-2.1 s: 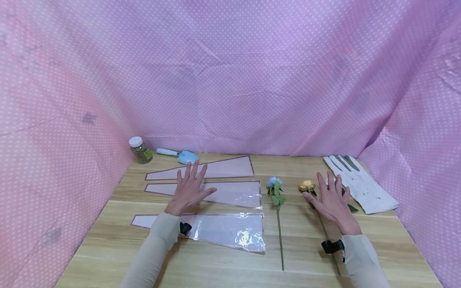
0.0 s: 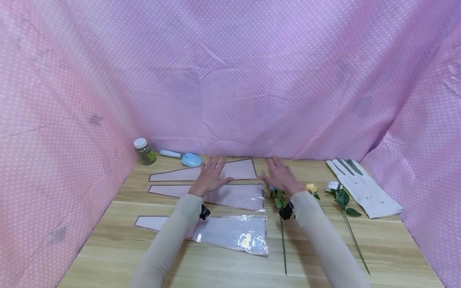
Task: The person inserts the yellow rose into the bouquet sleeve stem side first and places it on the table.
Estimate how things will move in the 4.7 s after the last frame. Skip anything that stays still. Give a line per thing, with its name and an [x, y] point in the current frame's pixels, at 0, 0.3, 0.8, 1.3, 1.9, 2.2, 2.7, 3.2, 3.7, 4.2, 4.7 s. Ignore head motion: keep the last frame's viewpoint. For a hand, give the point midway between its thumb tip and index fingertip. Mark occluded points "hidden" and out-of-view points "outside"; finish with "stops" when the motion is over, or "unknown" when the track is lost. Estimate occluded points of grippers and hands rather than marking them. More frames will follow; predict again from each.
right hand: [262, 167] [257, 169] [252, 173] [252, 174] [255, 178] [256, 178] [256, 176] [253, 174] [244, 166] [248, 161] [250, 160]

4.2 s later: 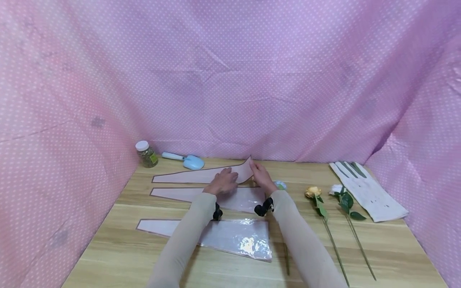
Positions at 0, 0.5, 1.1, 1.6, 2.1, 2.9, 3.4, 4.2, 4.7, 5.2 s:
left hand: [236, 180] [240, 170] [243, 167] [239, 170] stops
right hand: [250, 163] [253, 162] [247, 163] [247, 166] [242, 172] [247, 174] [249, 176] [250, 177] [250, 177] [250, 171]

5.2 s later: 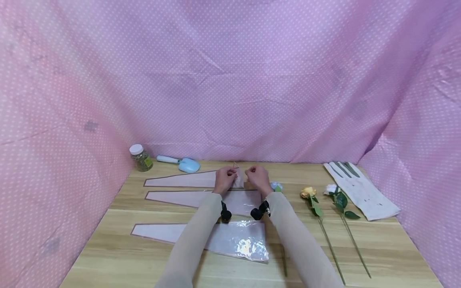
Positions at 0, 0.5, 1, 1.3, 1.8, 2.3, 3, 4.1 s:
blue rose: [277, 188] [277, 188] [277, 188] [277, 188] [277, 188] [277, 188] [288, 217] [288, 215]
right hand: [245, 173] [256, 165] [277, 172] [284, 182] [286, 201] [284, 219] [279, 229] [281, 227]

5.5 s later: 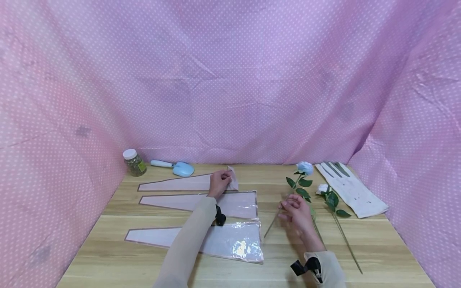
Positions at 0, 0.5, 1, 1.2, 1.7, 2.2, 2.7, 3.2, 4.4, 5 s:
blue rose: [293, 190] [302, 189] [308, 187] [309, 187] [310, 188] [307, 182] [296, 169] [282, 163] [276, 162] [275, 166]
left hand: [229, 178] [229, 178] [229, 178] [229, 178] [229, 178] [229, 178] [231, 178] [232, 178] [235, 177] [239, 176]
right hand: [285, 201] [293, 196] [297, 195] [298, 194] [299, 190] [297, 184] [284, 171] [270, 165] [265, 166] [264, 169]

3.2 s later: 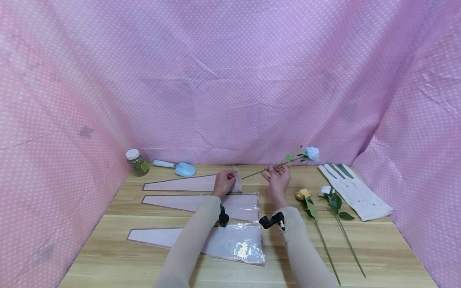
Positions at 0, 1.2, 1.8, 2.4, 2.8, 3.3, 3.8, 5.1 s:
pink bouquet sleeve: [200, 183] [201, 183] [204, 183] [205, 183] [205, 182] [206, 183] [207, 183] [210, 183]
blue rose: [284, 164] [278, 163] [277, 166] [272, 170] [270, 170] [267, 170] [268, 170] [260, 172]
left hand: [234, 179] [236, 178] [241, 176] [242, 176] [243, 175] [243, 175] [244, 174] [248, 171]
right hand: [272, 166] [267, 167] [266, 170] [265, 171] [264, 172] [262, 172] [272, 169] [260, 173]

